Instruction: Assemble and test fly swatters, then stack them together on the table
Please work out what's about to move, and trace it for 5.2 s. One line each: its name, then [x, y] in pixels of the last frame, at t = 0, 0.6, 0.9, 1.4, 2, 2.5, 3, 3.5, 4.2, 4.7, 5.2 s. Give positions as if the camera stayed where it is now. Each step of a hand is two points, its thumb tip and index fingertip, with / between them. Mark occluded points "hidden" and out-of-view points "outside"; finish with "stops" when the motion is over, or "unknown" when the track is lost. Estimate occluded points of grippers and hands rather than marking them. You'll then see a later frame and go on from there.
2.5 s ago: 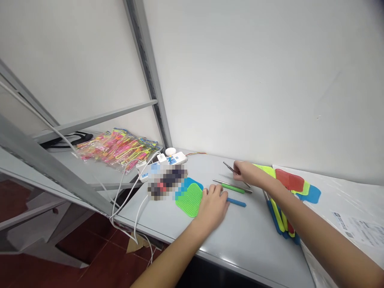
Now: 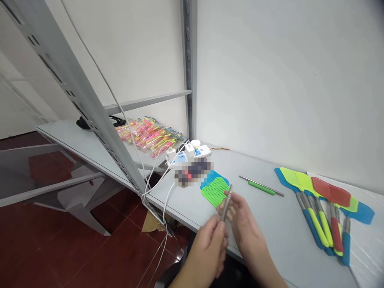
blue fly swatter head: [212, 178] [212, 178] [212, 178] [212, 178] [234, 211] [285, 202] [326, 226] [335, 232] [339, 233] [361, 236] outside
green fly swatter head: [215, 192] [215, 192] [221, 195] [252, 169] stops
telescopic metal rod: [226, 206] [207, 176] [206, 176] [222, 177] [220, 188] [247, 228] [270, 249] [273, 248] [299, 251] [330, 259] [339, 274]
blue handle grip: hidden hidden hidden [215, 195] hidden hidden hidden hidden hidden hidden outside
left hand: [222, 221]/[227, 235] [208, 182]/[213, 186] [208, 182]/[212, 187] [224, 188]/[225, 196] [220, 198]/[223, 202] [241, 240]/[243, 253] [262, 264]/[257, 274] [263, 262]/[257, 269] [310, 257]/[303, 268] [338, 267]/[329, 285] [323, 286]/outside
right hand: [237, 204]/[226, 196] [236, 203]/[239, 207] [232, 206]/[236, 213] [265, 173]/[270, 180] [232, 221]/[234, 197] [294, 186]/[283, 184] [346, 215]/[330, 212] [354, 222]/[336, 215] [365, 224]/[341, 211] [338, 250]/[337, 268] [360, 253]/[334, 254]

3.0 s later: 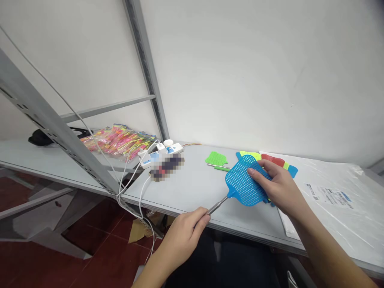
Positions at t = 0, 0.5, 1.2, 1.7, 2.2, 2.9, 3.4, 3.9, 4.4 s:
blue fly swatter head: [248, 181] [254, 183] [260, 182] [276, 177] [297, 160] [319, 180] [363, 176] outside outside
telescopic metal rod: [217, 206] [221, 206] [233, 202] [252, 201] [252, 206] [260, 227] [269, 220] [280, 208] [302, 205]
left hand: [209, 216]/[209, 226] [212, 216]/[211, 224] [238, 202]/[236, 212] [255, 204]/[253, 217] [244, 217]/[246, 236] [247, 246]/[246, 272] [237, 242]/[227, 262] [235, 242]/[234, 259] [231, 242]/[226, 261]
right hand: [249, 168]/[248, 171] [253, 171]/[252, 172] [263, 172]/[258, 170] [254, 193]/[257, 206] [261, 190]/[254, 197] [270, 207]/[259, 215] [311, 186]/[296, 189] [275, 203]/[266, 210] [321, 186]/[312, 191]

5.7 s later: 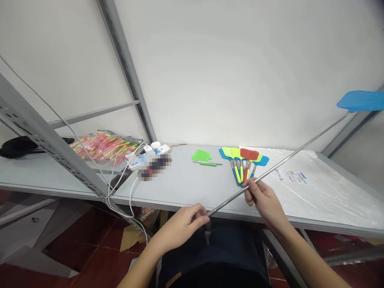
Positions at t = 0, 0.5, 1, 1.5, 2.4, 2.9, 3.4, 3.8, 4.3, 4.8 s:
blue fly swatter head: [363, 101] [361, 116] [369, 137] [312, 127] [263, 170] [255, 178] [250, 136] [242, 145] [239, 153] [239, 153]
telescopic metal rod: [276, 166] [278, 167] [276, 177] [251, 181] [225, 199] [224, 203] [249, 166] [243, 157] [238, 159] hidden
blue handle grip: hidden [210, 209] [200, 208] [211, 217] [205, 212] [212, 213] [249, 194] [247, 181] hidden hidden
left hand: [209, 215]/[206, 222] [208, 211]/[205, 224] [199, 210]/[195, 223] [211, 217]/[208, 232] [205, 213]/[203, 229] [211, 211]/[210, 229] [233, 185]/[235, 192] [213, 156]/[214, 159] [207, 161]/[208, 162] [205, 166]/[206, 165]
right hand: [248, 181]/[243, 188] [236, 188]/[235, 193] [272, 173]/[264, 181] [229, 193]/[222, 202] [251, 181]/[241, 183] [256, 175]/[253, 169] [241, 170]/[244, 180] [240, 158]/[243, 155] [237, 161]/[241, 159] [212, 156]/[214, 158]

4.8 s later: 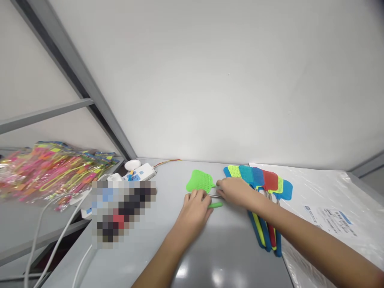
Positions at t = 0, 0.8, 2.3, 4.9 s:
telescopic metal rod: [214, 196] [226, 180] [169, 263] hidden
green handle grip: [214, 206] [194, 243] [187, 250] hidden
left hand: [210, 208]/[210, 207] [198, 230]/[196, 241] [188, 254]/[183, 270] unknown
right hand: [218, 190]/[222, 191] [223, 188]/[233, 202] [198, 196]/[191, 228] [211, 148]/[205, 145]

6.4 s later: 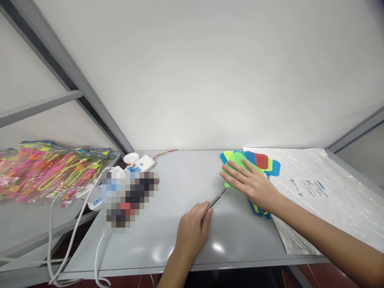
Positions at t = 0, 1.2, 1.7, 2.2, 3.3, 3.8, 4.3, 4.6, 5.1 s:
green fly swatter head: [240, 170] [252, 180] [249, 190] [249, 158] [375, 135] outside outside outside outside
telescopic metal rod: [216, 199] [222, 206] [230, 217] [231, 198] [283, 190] [274, 193] [278, 196] [277, 195] [247, 219]
green handle grip: hidden hidden outside outside hidden [160, 259] [141, 256] [139, 228] [128, 238]
left hand: [210, 211]/[214, 209] [214, 217]/[213, 230] [233, 220]/[234, 233] [224, 224]/[227, 242] [231, 232]/[226, 248] [208, 228]/[205, 240] [189, 231]/[185, 243] [184, 218]/[181, 217] [143, 235]/[136, 233]
right hand: [237, 182]/[220, 175] [241, 193]/[227, 186] [241, 212]/[226, 205] [256, 171]/[245, 161] [284, 184]/[277, 198] [289, 176]/[277, 185] [314, 168]/[317, 178] [310, 176]/[302, 180] [344, 194]/[354, 204]

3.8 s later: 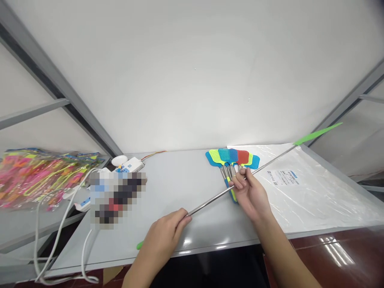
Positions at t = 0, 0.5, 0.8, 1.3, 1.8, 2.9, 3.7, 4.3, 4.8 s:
green fly swatter head: [318, 134] [351, 131] [352, 149] [345, 184] [360, 213] [364, 238] [312, 246] [254, 214] [253, 167]
telescopic metal rod: [241, 181] [245, 183] [245, 182] [220, 206] [231, 217] [263, 267] [228, 271] [215, 238] [222, 196]
green handle grip: [141, 245] [125, 245] [123, 220] [113, 231] [121, 239] outside outside [185, 260] [202, 220]
left hand: [188, 216]/[185, 228] [171, 222]/[168, 233] [167, 210]/[165, 211] [128, 227]/[121, 227] [148, 234]/[131, 231] [158, 277]/[179, 271] outside [148, 252]/[179, 248] [186, 214]/[191, 219]
right hand: [251, 165]/[243, 174] [272, 157]/[273, 165] [271, 164]/[265, 168] [302, 179]/[306, 186] [296, 192]/[289, 197] [300, 228]/[284, 223] [287, 214]/[268, 207] [241, 213]/[224, 204] [208, 211]/[203, 205]

